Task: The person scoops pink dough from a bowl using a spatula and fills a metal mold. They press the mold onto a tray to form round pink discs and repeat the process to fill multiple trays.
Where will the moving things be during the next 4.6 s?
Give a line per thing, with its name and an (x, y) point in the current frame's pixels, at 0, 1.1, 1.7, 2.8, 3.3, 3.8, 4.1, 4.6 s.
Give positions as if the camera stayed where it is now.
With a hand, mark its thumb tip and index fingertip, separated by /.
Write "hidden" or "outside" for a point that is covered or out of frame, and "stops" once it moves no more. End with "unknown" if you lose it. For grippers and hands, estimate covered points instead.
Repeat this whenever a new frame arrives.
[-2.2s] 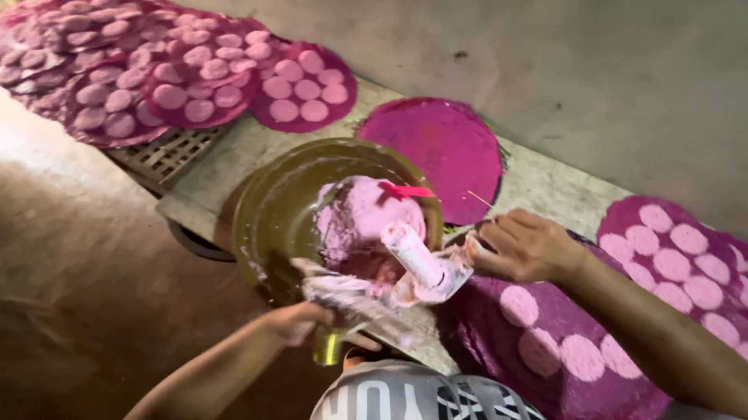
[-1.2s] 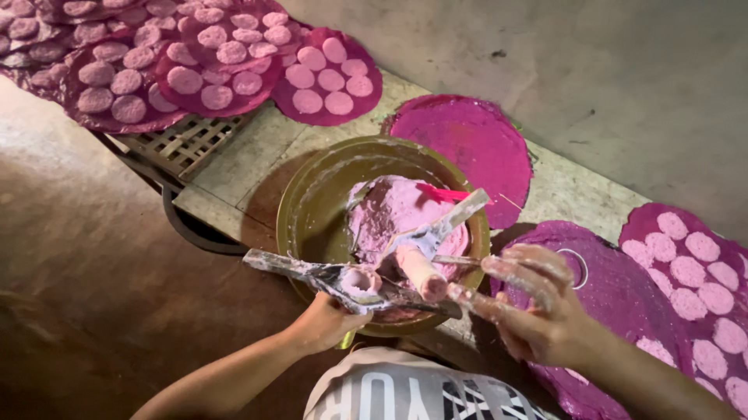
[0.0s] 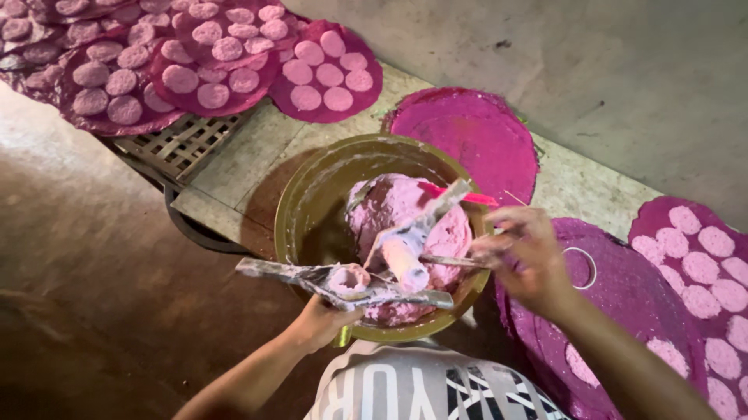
metal dough press mold: (368, 272) (308, 246) (304, 244) (302, 249) (307, 244) (306, 238) (306, 239) (304, 244)
red plastic spatula: (462, 196) (462, 196) (423, 157) (386, 155) (388, 254) (436, 200) (428, 197) (399, 164)
long flat dough-scooping stick: (464, 261) (431, 244) (467, 264) stops
left hand: (362, 313)/(367, 283) (330, 257)/(312, 242) (329, 253)/(301, 237) (328, 253)/(302, 236) (330, 248)/(303, 230) (329, 247)/(310, 234) (329, 250)/(308, 234) (331, 251)/(303, 233)
right hand: (486, 253)/(479, 247) (458, 257)/(452, 248) (461, 162)/(464, 160) (385, 197)/(386, 196) (402, 253)/(391, 258) (443, 202)/(422, 189) (453, 210)/(435, 204) (392, 174)/(395, 172)

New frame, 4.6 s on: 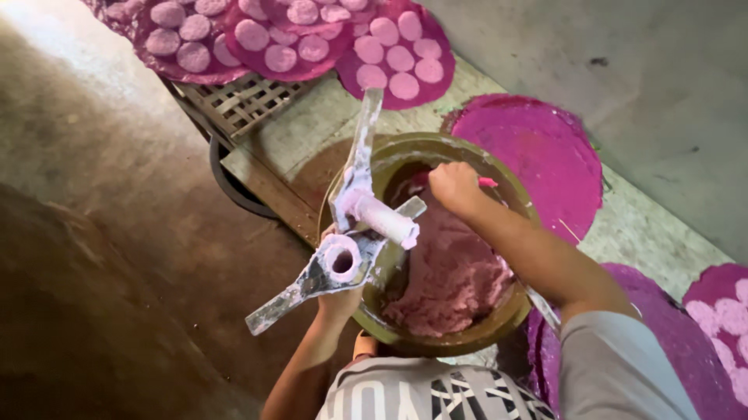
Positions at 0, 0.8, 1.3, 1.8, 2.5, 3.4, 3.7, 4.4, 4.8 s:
metal dough press mold: (348, 238) (338, 237) (339, 239) (337, 243) (336, 234) (318, 229) (317, 232) (323, 232) (329, 235)
red plastic spatula: (458, 180) (433, 162) (390, 269) (410, 241) (408, 255) (419, 262) (385, 245) (394, 207) (435, 163)
left hand: (373, 252)/(350, 227) (364, 253)/(337, 227) (362, 255)/(337, 227) (359, 253)/(337, 230) (351, 252)/(333, 231) (340, 257)/(338, 244) (344, 256)/(340, 243) (348, 253)/(341, 234) (349, 254)/(334, 234)
right hand: (444, 186)/(448, 185) (412, 198)/(417, 194) (392, 262)/(389, 257) (404, 270)/(383, 270) (412, 287)/(412, 289) (442, 291)/(451, 289) (394, 275)/(397, 277) (374, 222)/(379, 221) (411, 177)/(416, 178)

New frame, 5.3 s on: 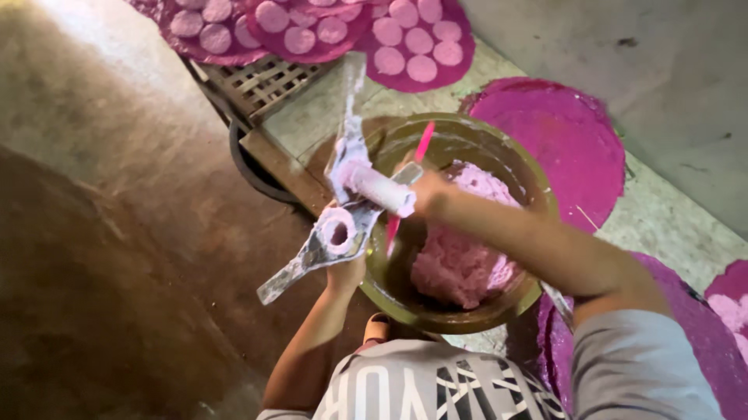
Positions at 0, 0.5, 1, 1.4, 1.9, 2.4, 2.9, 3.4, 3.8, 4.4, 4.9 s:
metal dough press mold: (346, 208) (339, 207) (343, 204) (341, 203) (350, 201) (333, 230) (273, 214) (327, 195) (351, 233) (349, 228) (404, 249)
red plastic spatula: (410, 184) (525, 261) (482, 214) (519, 229) (567, 182) (544, 238) stops
long flat dough-scooping stick: (555, 299) (555, 299) (555, 299) (555, 299) (555, 299) (555, 299) (555, 299) (525, 265) (473, 249) (449, 248) (535, 270)
olive green plastic bowl: (448, 223) (448, 223) (448, 223) (448, 223) (448, 223) (445, 230) (423, 225) (446, 216) stops
left hand: (366, 226)/(351, 206) (364, 228)/(351, 205) (364, 223)/(349, 200) (366, 224)/(352, 200) (368, 226)/(360, 206) (364, 228)/(358, 214) (312, 225)/(313, 219) (348, 217)/(340, 209) (373, 245)/(356, 229) (371, 234)/(354, 223) (416, 254)/(411, 231)
right hand: (409, 206)/(417, 203) (503, 264)/(484, 257) (477, 219)/(475, 219) (511, 231)/(500, 228) (510, 172)/(512, 168) (556, 232)/(552, 239) (520, 296)/(513, 288) (540, 290)/(547, 306) (504, 266)/(486, 252) (454, 269)/(439, 269) (573, 295)/(549, 276)

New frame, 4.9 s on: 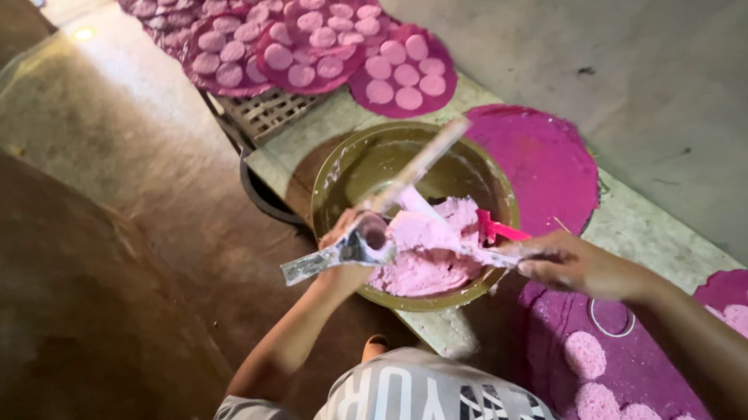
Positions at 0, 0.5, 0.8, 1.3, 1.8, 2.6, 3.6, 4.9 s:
metal dough press mold: (374, 231) (390, 228) (406, 225) (403, 224) (406, 219) (377, 206) (368, 158) outside
long flat dough-scooping stick: (497, 257) (478, 250) (521, 255) (524, 235) (523, 259) (502, 244) (431, 248) (446, 255)
left hand: (385, 236)/(379, 214) (402, 235)/(403, 236) (412, 255)/(416, 218) (414, 250)/(414, 235) (416, 247)/(419, 229) (381, 224)/(381, 208) (384, 179)/(381, 151) outside
right hand: (524, 270)/(505, 257) (487, 261)/(475, 250) (458, 253)/(461, 245) (487, 247)/(486, 245) (467, 254)/(470, 246) (483, 267)/(480, 248) (450, 270)/(433, 236) outside

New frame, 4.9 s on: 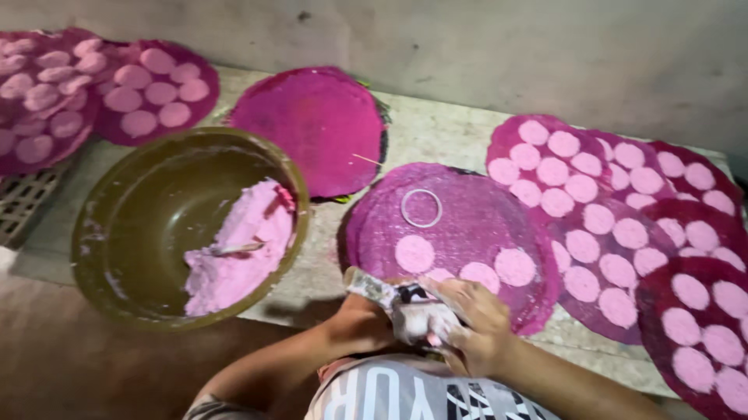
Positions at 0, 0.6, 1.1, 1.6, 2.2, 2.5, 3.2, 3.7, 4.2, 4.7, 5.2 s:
metal dough press mold: (415, 313) (501, 258) (556, 269) (534, 260) (442, 238) (414, 226) (411, 219) (423, 218) (416, 223) (543, 251) (585, 278)
white ring mold: (422, 208) (422, 208) (422, 208) (406, 250) (400, 248) (400, 248) (400, 248) (400, 248) (400, 248) (414, 245) (455, 242)
left hand: (421, 336)/(432, 305) (387, 205)/(366, 167) (386, 262)/(349, 239) (402, 284)/(407, 269) (361, 173)/(387, 175) (336, 169)/(352, 177) (345, 161)/(359, 172) (357, 165)/(371, 172) (354, 166)/(382, 170) (415, 272)/(414, 210) (450, 260)/(458, 212)
right hand: (432, 334)/(435, 316) (504, 327)/(484, 282) (539, 327)/(539, 306) (516, 304)/(501, 288) (487, 240)/(464, 280) (450, 234)/(460, 263) (440, 233)/(438, 246) (452, 231)/(461, 261) (447, 240)/(443, 246) (565, 294)/(519, 278) (604, 332)/(560, 301)

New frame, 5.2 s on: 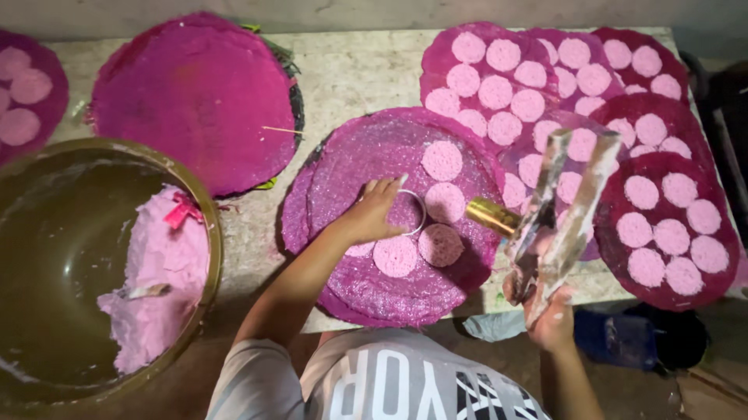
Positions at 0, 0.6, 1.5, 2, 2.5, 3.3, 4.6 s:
metal dough press mold: (547, 233) (416, 195) (401, 190) (410, 167) (386, 391) outside outside
long flat dough-scooping stick: (146, 292) (146, 292) (146, 292) (146, 292) (146, 292) (146, 292) (121, 308)
white ring mold: (403, 213) (388, 207) stops
left hand: (402, 233)/(400, 175) (341, 143)/(353, 153) (337, 142)/(341, 156) (395, 184)/(392, 147) (352, 396)/(371, 377) outside outside
right hand: (575, 294)/(524, 259) (456, 195)/(467, 228) (435, 197)/(440, 208) (448, 180)/(454, 191) outside/(408, 380) outside (109, 323)/(80, 329)

